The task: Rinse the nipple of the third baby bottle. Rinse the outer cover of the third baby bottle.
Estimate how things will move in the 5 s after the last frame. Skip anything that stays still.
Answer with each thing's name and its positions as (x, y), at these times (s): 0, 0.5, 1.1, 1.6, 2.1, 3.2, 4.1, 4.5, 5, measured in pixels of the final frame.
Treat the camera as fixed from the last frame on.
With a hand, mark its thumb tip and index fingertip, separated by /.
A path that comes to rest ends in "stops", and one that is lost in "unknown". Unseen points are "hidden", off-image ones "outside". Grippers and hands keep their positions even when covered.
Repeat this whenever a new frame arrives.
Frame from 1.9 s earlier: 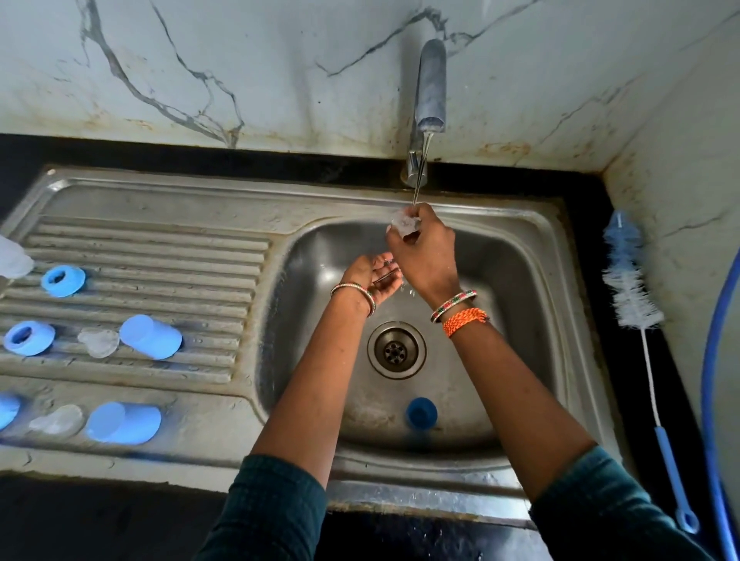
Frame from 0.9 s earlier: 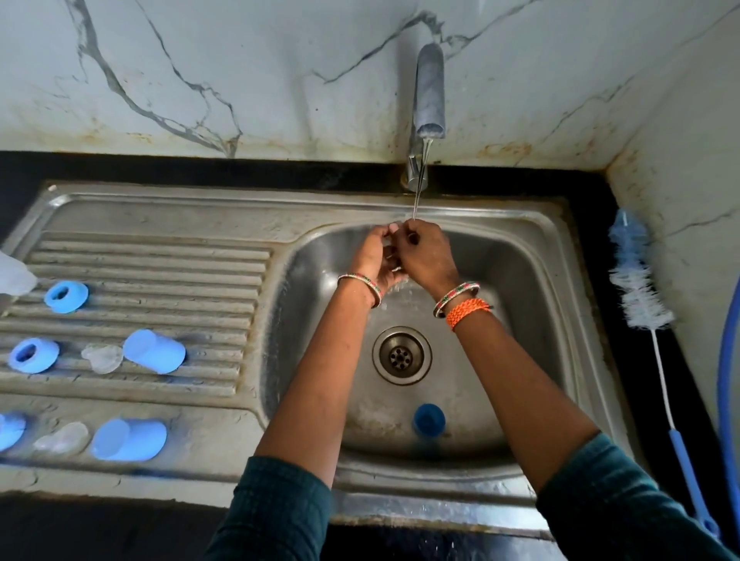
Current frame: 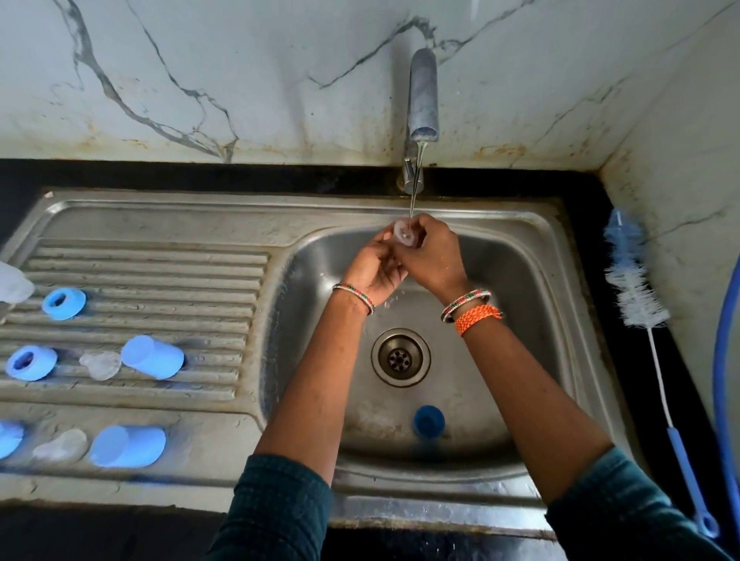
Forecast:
clear bottle nipple: (406, 232) (404, 245) (386, 255) (292, 301) (112, 302) (126, 308) stops
blue domed bottle cover: (429, 421) (429, 421) (429, 421) hidden hidden (428, 437) (381, 320) (402, 210) (393, 218)
left hand: (394, 243)/(403, 230) (389, 279)/(394, 269) (379, 263)/(385, 266) (182, 278)/(188, 272) (2, 319)/(27, 300) (388, 361)/(396, 362) (371, 312)/(379, 308) (394, 200)/(396, 211) (383, 211)/(389, 204)
right hand: (395, 237)/(401, 228) (395, 256)/(400, 254) (389, 249)/(385, 242) (280, 313)/(286, 302) (111, 298)/(105, 291) (412, 439)/(425, 414) (368, 327)/(382, 327) (396, 231)/(409, 190) (398, 239)/(403, 209)

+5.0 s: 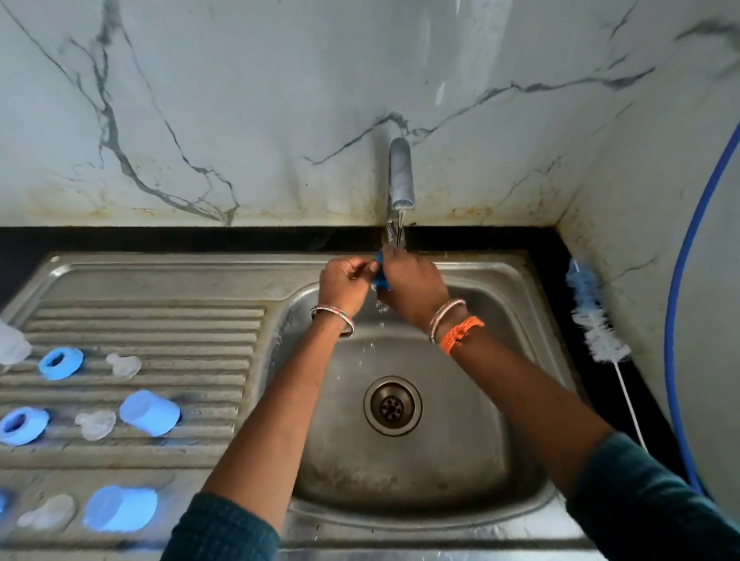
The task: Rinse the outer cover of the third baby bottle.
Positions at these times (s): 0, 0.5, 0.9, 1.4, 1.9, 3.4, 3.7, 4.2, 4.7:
blue domed bottle cover: (379, 272) (381, 278) (396, 270) (400, 255) (385, 266) (386, 286) (378, 272) (391, 302) (382, 303)
left hand: (370, 266)/(375, 260) (378, 260)/(384, 267) (370, 275)/(376, 259) (379, 275)/(384, 261) (376, 260)/(383, 265) (372, 279)/(388, 282) (332, 298)/(372, 293) (345, 312)/(352, 310) (363, 317)/(376, 315)
right hand: (384, 290)/(388, 264) (380, 283)/(382, 261) (387, 279)/(381, 265) (393, 274)/(384, 262) (397, 284)/(395, 232) (391, 323)/(388, 314) (368, 280)/(373, 287) (373, 315)/(390, 284) (374, 289)/(389, 289)

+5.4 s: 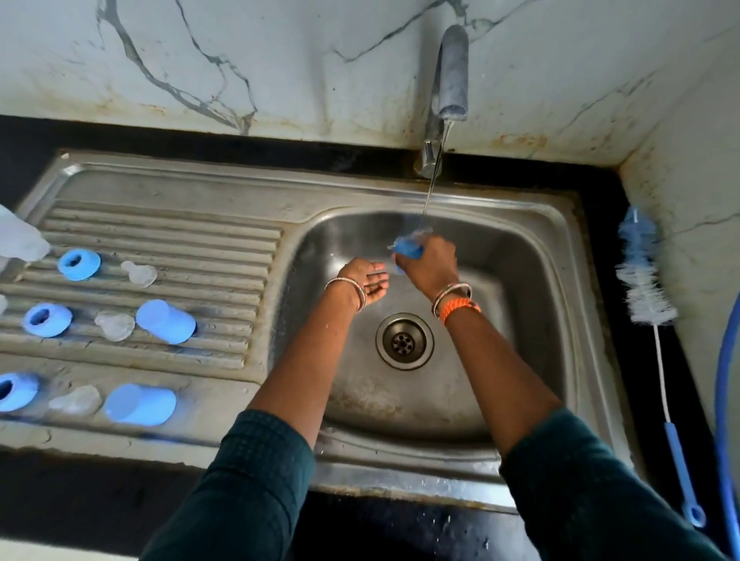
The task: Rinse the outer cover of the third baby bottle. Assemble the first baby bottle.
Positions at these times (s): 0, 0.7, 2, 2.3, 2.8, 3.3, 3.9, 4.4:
blue domed bottle cover: (408, 246) (356, 252) (182, 270) stops
left hand: (374, 271)/(391, 271) (355, 255)/(350, 233) (390, 257)/(395, 244) (422, 247)/(425, 240) (421, 220)/(424, 211) (376, 386)/(372, 338) (198, 332)/(223, 316) outside
right hand: (398, 247)/(412, 236) (370, 249)/(363, 238) (427, 229)/(423, 223) (415, 145)/(432, 139) (449, 147)/(443, 158) (405, 340)/(421, 311) (248, 302)/(242, 305) outside

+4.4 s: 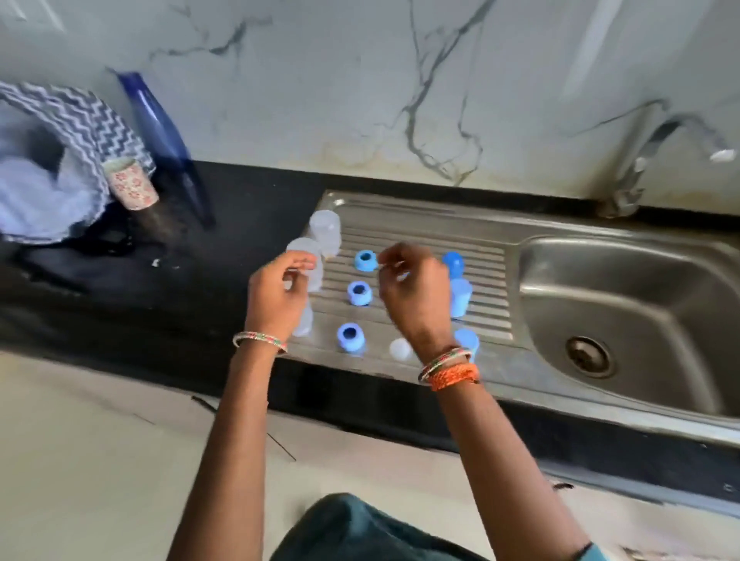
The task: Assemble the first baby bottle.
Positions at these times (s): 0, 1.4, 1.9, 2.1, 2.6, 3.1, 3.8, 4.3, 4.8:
translucent baby bottle: (302, 318) (639, 293) (581, 302) (537, 323) (513, 349) stops
blue screw ring: (350, 337) (350, 337) (350, 337) (350, 337) (350, 337) (348, 337) (594, 307) (568, 221) (366, 283)
left hand: (296, 276)/(315, 260) (579, 281)/(600, 280) (552, 271)/(549, 271) (512, 272)/(523, 275) (414, 278)/(429, 274) (310, 305)/(323, 298) (456, 264)/(470, 267) (494, 240)/(507, 234) (367, 273)/(370, 270)
right hand: (386, 266)/(377, 259) (665, 275)/(671, 291) (584, 315)/(600, 319) (521, 344)/(541, 325) (499, 371)/(537, 324) (344, 329)/(360, 306) (584, 313)/(602, 315) (554, 222)/(572, 207) (398, 341)/(389, 322)

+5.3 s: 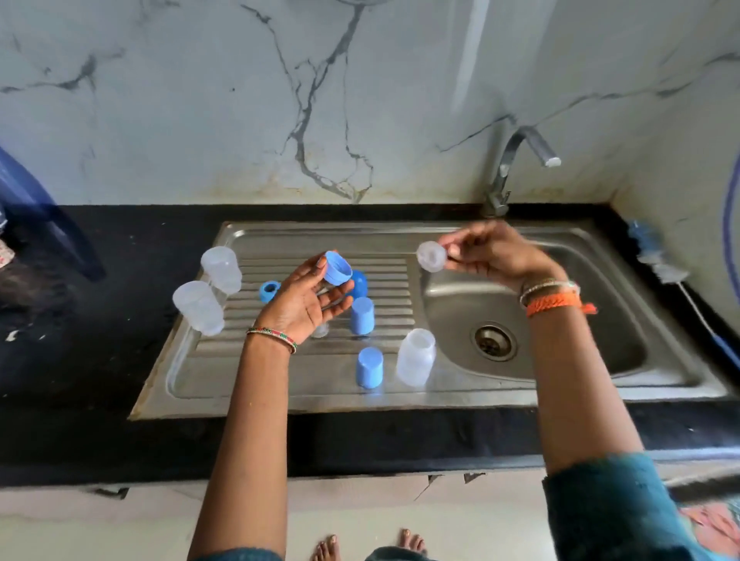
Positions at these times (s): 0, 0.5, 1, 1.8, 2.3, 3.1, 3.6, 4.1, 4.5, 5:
blue screw ring: (335, 268) (417, 271) (375, 263) (378, 264) (368, 255) (381, 235) (397, 147) (405, 107) (409, 116) (419, 117)
clear bottle nipple: (431, 256) (484, 260) (409, 246) (379, 261) (380, 252) (381, 238) (396, 151) (405, 113) (407, 123) (414, 121)
left hand: (323, 266)/(332, 259) (407, 267)/(413, 264) (364, 252)/(382, 262) (375, 258)/(385, 259) (358, 253)/(381, 254) (366, 227)/(372, 234) (394, 148)/(391, 142) (392, 120)/(392, 95) (391, 112)/(393, 104) (397, 105)/(398, 104)
right hand: (452, 266)/(438, 260) (492, 268)/(495, 262) (397, 255)/(404, 245) (392, 257)/(383, 256) (366, 265)/(366, 255) (378, 228)/(374, 223) (397, 156)/(394, 137) (400, 130)/(409, 103) (422, 124)/(413, 115) (419, 106)/(409, 111)

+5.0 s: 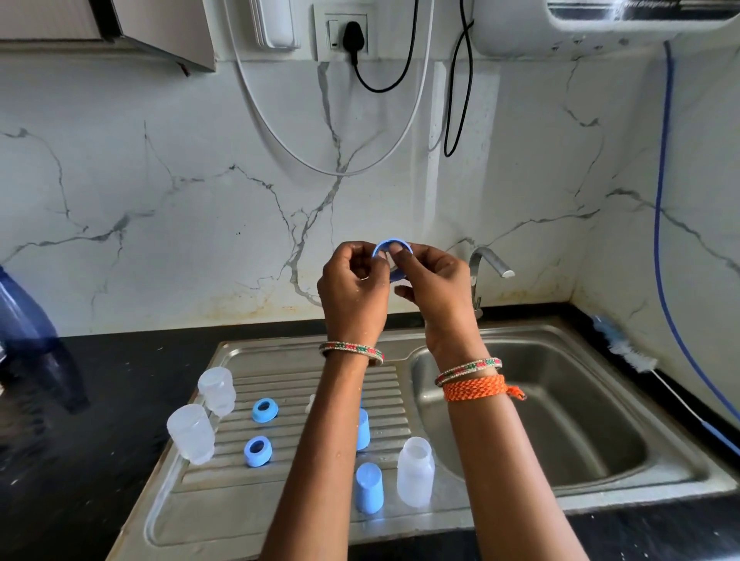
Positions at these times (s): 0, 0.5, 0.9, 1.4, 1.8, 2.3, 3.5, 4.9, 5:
blue screw ring: (393, 259) (390, 269) (391, 271) (402, 271) (398, 277) (400, 276) (420, 447) stops
clear bottle nipple: (391, 260) (390, 268) (391, 271) (402, 270) (398, 277) (383, 281) (422, 431) stops
left hand: (377, 250)/(377, 248) (374, 267)/(378, 254) (385, 272)/(378, 254) (389, 263)/(387, 259) (386, 269)/(382, 270) (367, 265)/(386, 268) (412, 453)/(404, 423) (422, 474)/(408, 442) (422, 474)/(409, 439)
right hand: (393, 249)/(386, 252) (392, 270)/(390, 255) (388, 281)/(387, 260) (412, 272)/(411, 257) (401, 273)/(401, 275) (399, 275)/(400, 278) (407, 453)/(419, 421) (420, 448)/(399, 433) (426, 447)/(401, 431)

